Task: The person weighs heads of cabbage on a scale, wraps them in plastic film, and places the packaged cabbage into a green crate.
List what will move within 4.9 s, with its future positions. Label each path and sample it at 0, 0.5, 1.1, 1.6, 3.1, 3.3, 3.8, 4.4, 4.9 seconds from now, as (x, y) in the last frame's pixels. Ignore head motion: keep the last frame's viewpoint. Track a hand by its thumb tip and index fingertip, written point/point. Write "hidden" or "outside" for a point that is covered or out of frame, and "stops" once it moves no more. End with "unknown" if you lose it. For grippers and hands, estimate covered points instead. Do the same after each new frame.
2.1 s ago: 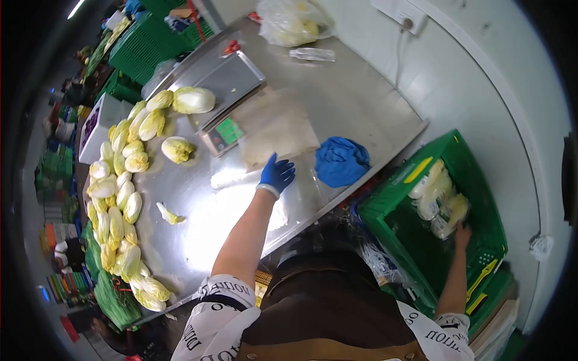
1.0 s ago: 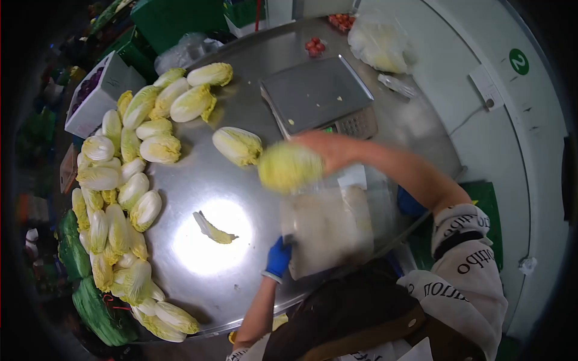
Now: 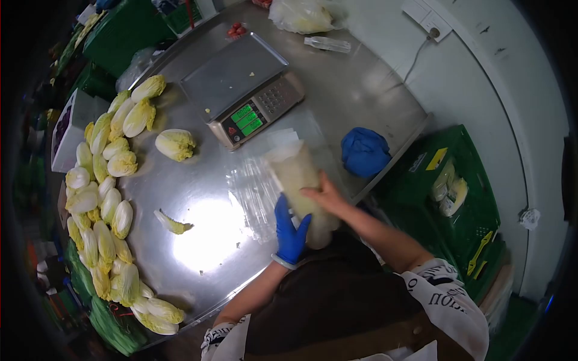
large napa cabbage: (301, 191) (360, 234) (356, 228) (334, 224) (292, 251) (297, 261) (295, 254) (298, 262) (293, 254)
translucent plastic sheet: (303, 194) (354, 235) (349, 231) (321, 218) (313, 147) stops
clear plastic bag: (275, 167) (307, 176) (310, 176) (326, 187) (299, 265) (304, 277) (305, 269) (301, 269) (293, 258)
left hand: (303, 215)/(284, 196) (300, 191)/(301, 190) (319, 193)/(320, 190) (316, 210)/(319, 201) (284, 280)/(296, 277) (297, 297)/(304, 291) (296, 297)/(300, 291) (288, 296)/(291, 291) (281, 268)/(283, 274)
right hand: (304, 188)/(311, 173) (363, 211)/(353, 220) (357, 204)/(347, 213) (342, 197)/(333, 196) (343, 254)/(335, 252) (337, 283)/(327, 282) (381, 269)/(380, 266) (334, 252)/(334, 251) (323, 259)/(320, 251)

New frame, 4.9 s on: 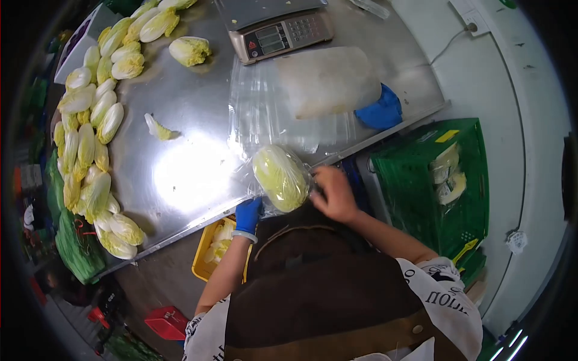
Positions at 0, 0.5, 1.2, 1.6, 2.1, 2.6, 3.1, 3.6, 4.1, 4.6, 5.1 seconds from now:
large napa cabbage: (280, 178) (314, 173) (459, 214) (456, 186) (455, 202) stops
translucent plastic sheet: (328, 81) (328, 81) (328, 81) (329, 77) (295, 110) (283, 121) (273, 134) stops
clear plastic bag: (280, 180) (314, 173) (458, 214) (454, 187) (455, 202) stops
small napa cabbage: (190, 51) (190, 51) (190, 51) (190, 51) (190, 51) (182, 49) (208, 53) (226, 49) (222, 59) (255, 77) (226, 84)
small napa cabbage: (109, 123) (109, 123) (109, 123) (109, 123) (109, 123) (109, 123) (109, 123) (109, 123) (113, 120) (126, 124) (126, 124)
left hand: (261, 198)/(262, 207) (285, 168)/(290, 150) (363, 156)/(359, 150) (303, 92)/(296, 86) (206, 96)/(190, 98) (197, 39)/(170, 43) (141, 61)/(134, 56) (121, 66)/(115, 63) (120, 119)/(113, 104) (74, 125)/(71, 119) (76, 153)/(71, 136)
right hand: (312, 192)/(312, 182) (347, 153)/(337, 141) (467, 218)/(464, 216) (465, 186)/(472, 180) (313, 164)/(304, 146) (248, 141)/(242, 124) (203, 55)/(205, 55) (221, 46)/(223, 51) (224, 52)/(219, 61) (258, 72)/(255, 80) (230, 81)/(227, 89)

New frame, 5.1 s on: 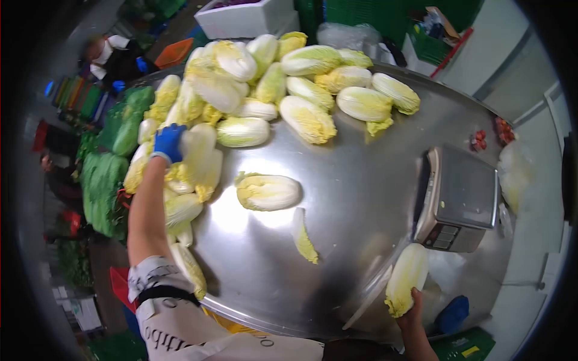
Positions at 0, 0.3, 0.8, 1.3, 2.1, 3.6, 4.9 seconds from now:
translucent plastic sheet: (379, 298) (379, 298) (379, 298) (389, 299) (398, 301) (411, 360) (415, 313)
small napa cabbage: (406, 279) (413, 300) (421, 314) (412, 314) (419, 314) outside (425, 349)
small napa cabbage: (173, 144) (187, 152) (407, 312) (403, 305) (409, 305) outside (407, 348)
clear plastic bag: hidden hidden (438, 280) (438, 280) (438, 280) (446, 308) (412, 307)
left hand: (180, 156)/(185, 128) (198, 169)/(191, 138) (405, 303)/(410, 284) (395, 297)/(388, 284) (411, 307)/(395, 290) (435, 319)/(435, 318) (419, 346)/(422, 323)
right hand: (416, 289)/(402, 281) (419, 307)/(407, 299) (412, 323)/(429, 308) (420, 317)/(439, 309) (420, 312)/(430, 298) (446, 360)/(441, 343) (445, 339)/(449, 321)

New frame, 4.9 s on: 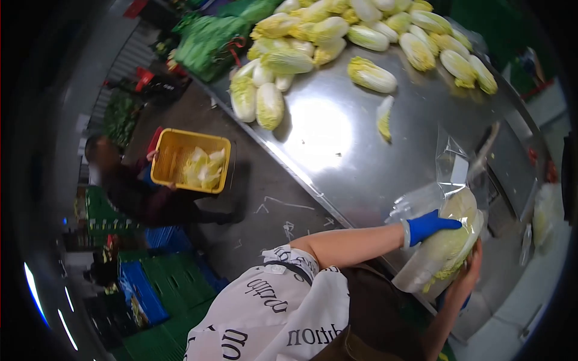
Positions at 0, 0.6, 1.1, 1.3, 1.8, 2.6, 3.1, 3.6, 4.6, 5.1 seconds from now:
translucent plastic sheet: (438, 248) (414, 249) (391, 255) (384, 253) (403, 246) (521, 281) (478, 239) stops
small napa cabbage: (456, 253) (427, 262) (410, 256) (409, 252) (429, 248) (434, 249) (423, 264) (398, 276) (399, 273) (393, 263)
small napa cabbage: (443, 239) (416, 236) (404, 231) (403, 232) (419, 236) (416, 238) (409, 246) (386, 260) (386, 258) (381, 248)
clear plastic bag: (454, 203) (424, 228) (409, 224) (411, 227) (417, 240) (416, 246) (408, 259) (380, 278) (389, 269) (388, 258)
left hand: (461, 226)/(461, 218) (413, 243)/(416, 233) (395, 225)/(383, 233) (389, 220)/(378, 229) (404, 218)/(393, 231) (397, 229)/(389, 245) (373, 249)/(375, 256) (341, 271)/(344, 278) (348, 266)/(354, 265) (364, 235)/(359, 241)
right hand: (475, 254)/(479, 242) (443, 271)/(448, 258) (424, 271)/(429, 259) (424, 269)/(429, 257) (440, 266)/(454, 252) (486, 338)/(502, 332) (423, 293)/(430, 287) (348, 304)/(355, 300) (387, 300)/(387, 293) (402, 285)/(403, 284)

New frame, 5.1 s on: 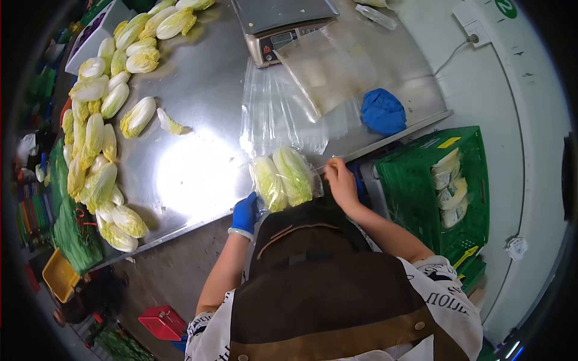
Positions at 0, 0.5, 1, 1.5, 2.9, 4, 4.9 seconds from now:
small napa cabbage: (294, 175) (294, 164) (477, 203) (449, 229) hidden hidden hidden
small napa cabbage: (269, 183) (279, 162) (467, 189) (443, 232) hidden hidden hidden
clear plastic bag: (284, 180) (288, 164) (472, 195) (447, 230) hidden hidden hidden
large napa cabbage: (129, 221) (129, 221) (129, 221) (129, 221) (163, 173) (271, 3) (299, 6)
large napa cabbage: (117, 236) (117, 236) (117, 236) (117, 236) (117, 236) (120, 221) outside
left hand: (255, 193)/(259, 201) (241, 166)/(246, 154) (462, 223)/(463, 204) (423, 213)/(423, 209) (142, 195)/(140, 188) (120, 233)/(125, 223) (240, 4)/(225, 7)
right hand: (320, 174)/(321, 172) (299, 171)/(301, 150) (463, 220)/(466, 205) (446, 241)/(445, 242) (188, 158)/(184, 122) outside (316, 6)/(304, 11)

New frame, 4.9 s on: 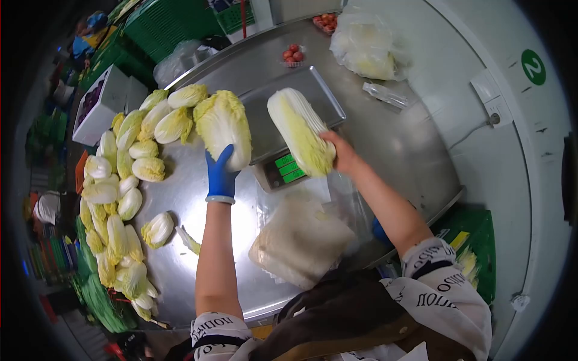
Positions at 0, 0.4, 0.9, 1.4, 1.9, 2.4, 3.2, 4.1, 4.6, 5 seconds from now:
large napa cabbage: (301, 132) (304, 200) (279, 283) (259, 307) (249, 334) (248, 336) (230, 300) (224, 298) (241, 319) (301, 253)
large napa cabbage: (223, 129) (261, 129) stops
outer cabbage leaf: hidden hidden hidden hidden hidden (295, 293) (282, 314) stops
yellow plastic basket: (245, 353) (245, 353) (245, 353) (245, 353) (245, 353) (245, 353) (267, 354) (261, 324) (256, 325) (256, 325)
left hand: (232, 148)/(216, 139) (268, 195)/(260, 168) (256, 291)/(247, 265) (241, 322)/(234, 301) (241, 346)/(228, 328) (245, 354)/(235, 341) outside (265, 303)/(266, 304) (230, 341)/(227, 337) (285, 277)/(281, 273)
right hand: (320, 134)/(307, 135) (335, 225)/(318, 183) (287, 292)/(271, 254) (266, 311)/(252, 284) (253, 341)/(231, 318) (242, 340)/(238, 327) (220, 297)/(229, 295) (229, 296)/(237, 295) (239, 322)/(237, 307) (299, 262)/(300, 230)

